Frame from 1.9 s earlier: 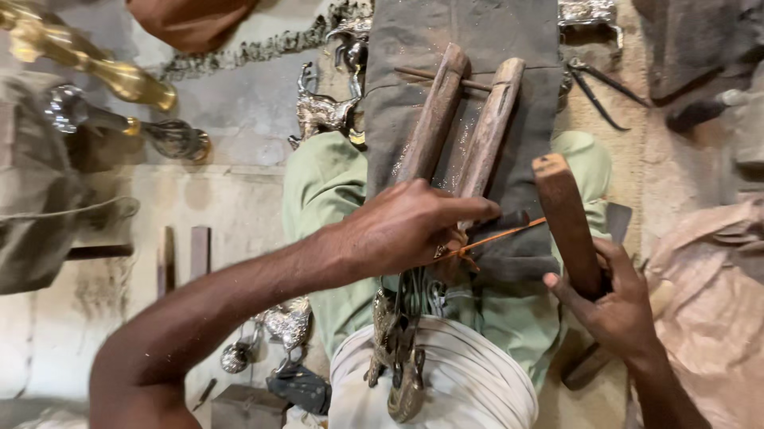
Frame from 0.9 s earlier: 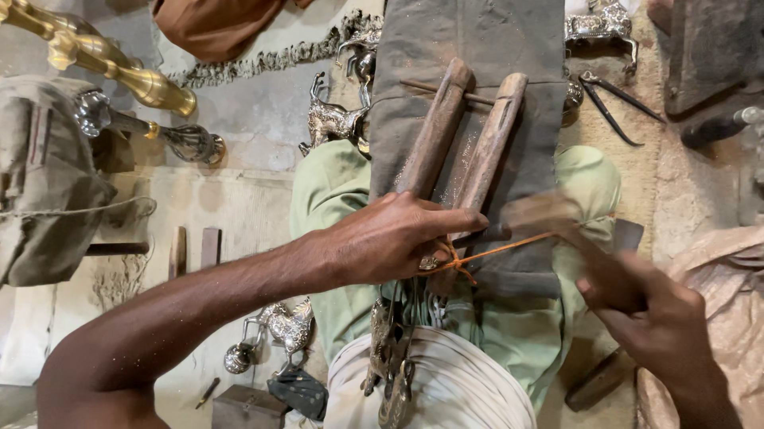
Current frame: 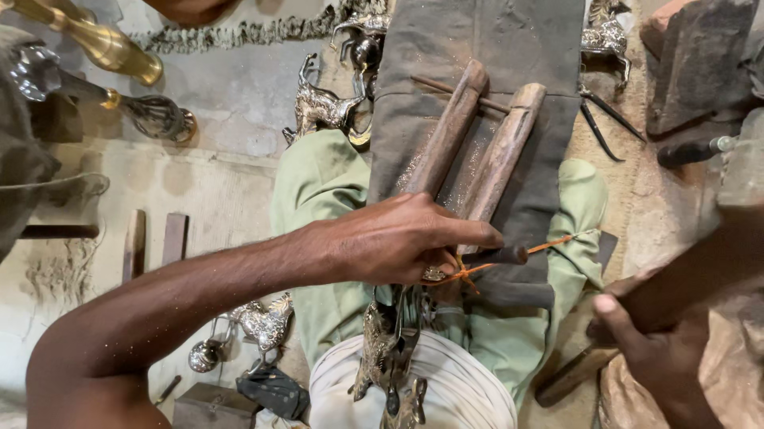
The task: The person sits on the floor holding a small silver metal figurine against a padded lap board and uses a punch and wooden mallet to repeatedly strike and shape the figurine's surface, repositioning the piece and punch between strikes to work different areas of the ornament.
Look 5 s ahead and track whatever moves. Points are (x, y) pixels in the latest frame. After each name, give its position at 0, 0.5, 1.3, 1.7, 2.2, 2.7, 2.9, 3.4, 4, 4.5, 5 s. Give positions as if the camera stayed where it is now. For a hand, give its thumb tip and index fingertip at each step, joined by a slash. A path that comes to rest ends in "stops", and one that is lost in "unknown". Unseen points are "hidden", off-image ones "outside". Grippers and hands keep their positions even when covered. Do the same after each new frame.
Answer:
wooden mallet stick: (690, 280) (612, 290) (665, 292) (696, 288) outside (746, 254) (750, 240) (758, 219) outside (741, 170) outside
dark metal punch: (495, 256) (494, 257) (496, 256) (494, 253) (490, 247) (485, 236) (484, 231) (476, 223) (474, 217) (465, 207) (464, 201)
left hand: (455, 269)/(502, 244) (457, 271)/(503, 245) (456, 272)/(499, 244) (456, 268)/(503, 241) (455, 267)/(508, 238) (449, 260)/(504, 224) (448, 257)/(502, 221) (441, 249)/(493, 213) (444, 245)/(490, 202) (439, 238)/(479, 204) (441, 233)/(480, 197)
right hand: (593, 304)/(621, 293) (611, 317)/(644, 304) (645, 324)/(683, 305) (651, 316)/(695, 315) (682, 320)/(724, 282) (727, 322)/(746, 282) (704, 306)/(729, 256) (722, 298)/(730, 251) outside outside (727, 246)/(746, 181)

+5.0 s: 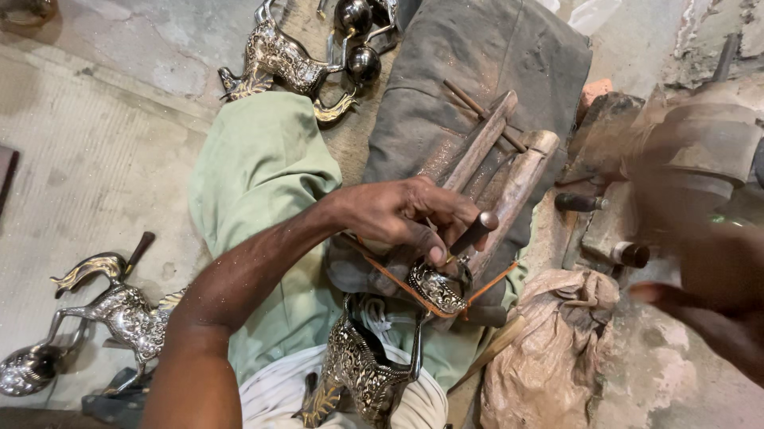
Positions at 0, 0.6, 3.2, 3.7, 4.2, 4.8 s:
wooden mallet stick: (692, 220) (658, 180) hidden (429, 327) (432, 322) (527, 308)
dark metal punch: (470, 236) (463, 228) (283, 273) (252, 319) (271, 269) (498, 295)
silver horse figurine on a ball: (368, 357) (368, 357) (341, 329) (333, 355) (347, 317) (384, 349)
left hand: (441, 264)/(486, 236) (434, 257)/(470, 225) (295, 309)/(296, 272) (265, 359)/(266, 311) (271, 298)/(276, 254) (457, 306)/(514, 281)
right hand: (632, 300)/(647, 253) (637, 278)/(658, 228) unknown

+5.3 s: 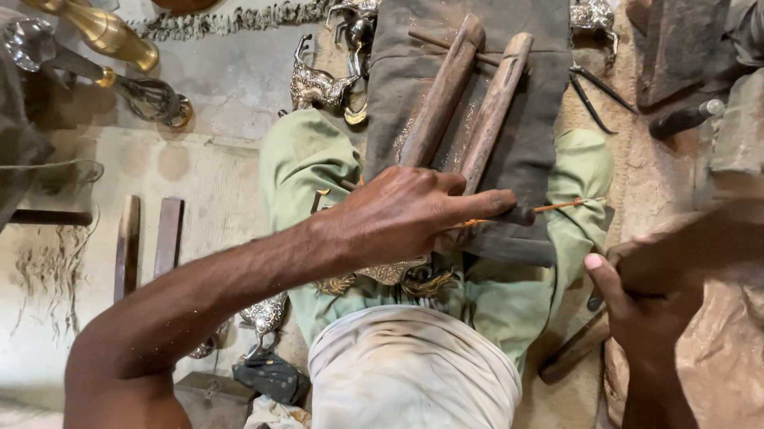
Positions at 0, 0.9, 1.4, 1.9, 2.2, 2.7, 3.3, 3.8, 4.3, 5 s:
wooden mallet stick: (692, 253) (584, 243) (685, 246) (614, 221) (600, 158) (710, 50) (650, 193) (731, 218) (697, 136) (609, 137)
dark metal punch: (511, 216) (503, 213) (508, 217) (424, 177) (425, 176) (439, 178) (500, 208) (505, 218) (478, 182) (434, 166)
left hand: (452, 232)/(512, 198) (453, 233)/(511, 197) (453, 232)/(514, 203) (435, 191)/(459, 149) (407, 202)/(422, 157) (407, 207)/(433, 155) (458, 212)/(506, 197) (452, 226)/(515, 202) (430, 221)/(473, 163) (421, 197)/(430, 144)
right hand: (591, 262)/(617, 261) (591, 264)/(612, 269) (582, 267)/(608, 268) (586, 265)/(629, 251) (630, 193)/(653, 155) (678, 145)/(672, 125) (665, 208)/(685, 199) (658, 203)/(690, 186) (719, 174)/(728, 148) (712, 147)/(690, 83)

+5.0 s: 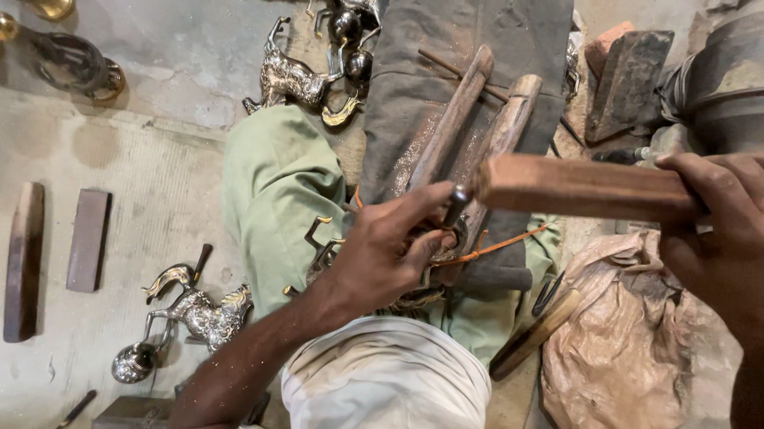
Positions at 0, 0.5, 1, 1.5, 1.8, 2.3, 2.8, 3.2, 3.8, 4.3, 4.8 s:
wooden mallet stick: (597, 191) (666, 161) (590, 218) (601, 232) (618, 179) (600, 152) (585, 180) (664, 202) (648, 164) (556, 143) (621, 100)
dark metal punch: (456, 207) (466, 210) (504, 240) (492, 232) (466, 201) (456, 187) (464, 194) (496, 234) (472, 193) (445, 178) (462, 173)
left hand: (438, 234)/(457, 187) (427, 231)/(463, 185) (468, 241)/(514, 231) (461, 252)/(514, 218) (433, 226)/(476, 186) (435, 219)/(452, 163) (445, 222)/(477, 178) (455, 230)/(513, 223) (438, 210)/(482, 174) (434, 217)/(445, 155) (446, 213)/(461, 153)
right hand: (675, 212)/(673, 162) (657, 192)/(665, 176) (623, 225)/(643, 216) (630, 220)/(657, 205) (649, 217)/(677, 180) (645, 181)/(670, 140) (649, 199)/(659, 168) (633, 209)/(667, 196) (644, 207)/(662, 182) (639, 183)/(629, 119) (628, 172)/(646, 117)

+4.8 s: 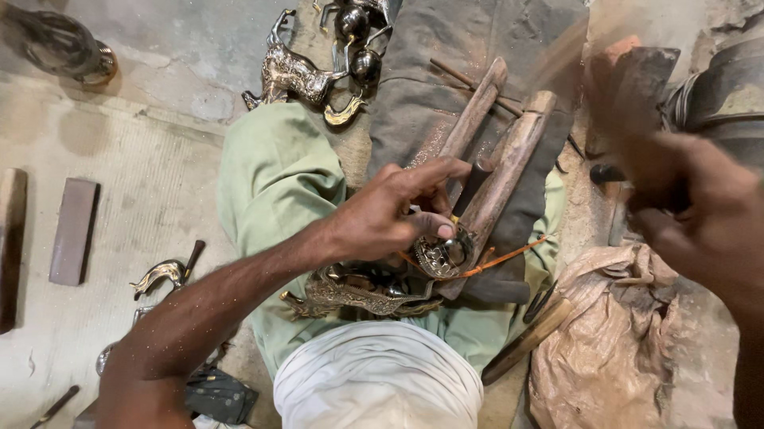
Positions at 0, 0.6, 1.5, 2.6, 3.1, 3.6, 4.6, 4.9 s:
wooden mallet stick: (633, 125) (648, 196) (664, 165) (613, 78) (604, 143) (682, 168) (554, 102) (541, 137)
dark metal punch: (470, 189) (489, 211) (491, 212) (458, 163) (486, 186) (489, 206) (442, 150) (447, 156)
left hand: (452, 228)/(471, 169) (459, 245)/(503, 194) (460, 239)/(508, 194) (446, 212)/(458, 148) (454, 223)/(490, 164) (456, 233)/(505, 185) (433, 194)/(455, 133) (433, 197)/(452, 141)
right hand: (634, 197)/(657, 145) (641, 225)/(674, 192) (645, 224)/(666, 202) (621, 169)/(627, 127) (626, 206)/(635, 153) (646, 199)/(680, 177) (595, 163)/(589, 104) (595, 181)/(596, 127)

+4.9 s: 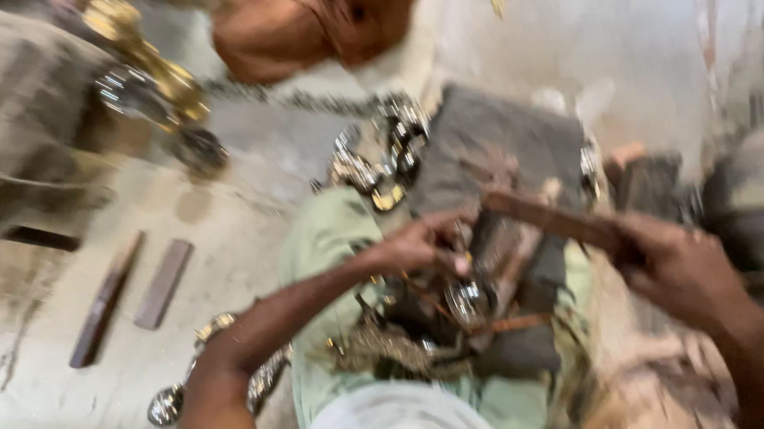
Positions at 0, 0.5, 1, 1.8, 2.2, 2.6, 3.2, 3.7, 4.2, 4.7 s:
wooden mallet stick: (561, 224) (577, 231) (622, 178) (613, 270) (650, 219) (626, 204) (589, 219) (601, 231) (609, 243) (605, 251)
dark metal punch: (479, 235) (490, 241) (490, 244) (502, 272) (505, 263) (498, 248) (496, 241) (502, 248) (509, 256) (507, 263)
left hand: (468, 267)/(483, 224) (476, 272)/(498, 229) (475, 275)/(495, 234) (479, 293)/(519, 261) (480, 291)/(514, 249) (478, 279)/(504, 243) (480, 271)/(502, 235) (481, 277)/(510, 243) (485, 284)/(522, 250) (483, 286)/(519, 248)
right hand: (615, 262)/(608, 216) (621, 270)/(617, 226) (635, 258)/(630, 226) (661, 271)/(679, 245) (657, 282)/(671, 242) (641, 268)/(635, 230) (644, 270)/(629, 226) (645, 264)/(646, 227) (645, 270)/(653, 233) (669, 278)/(667, 241)

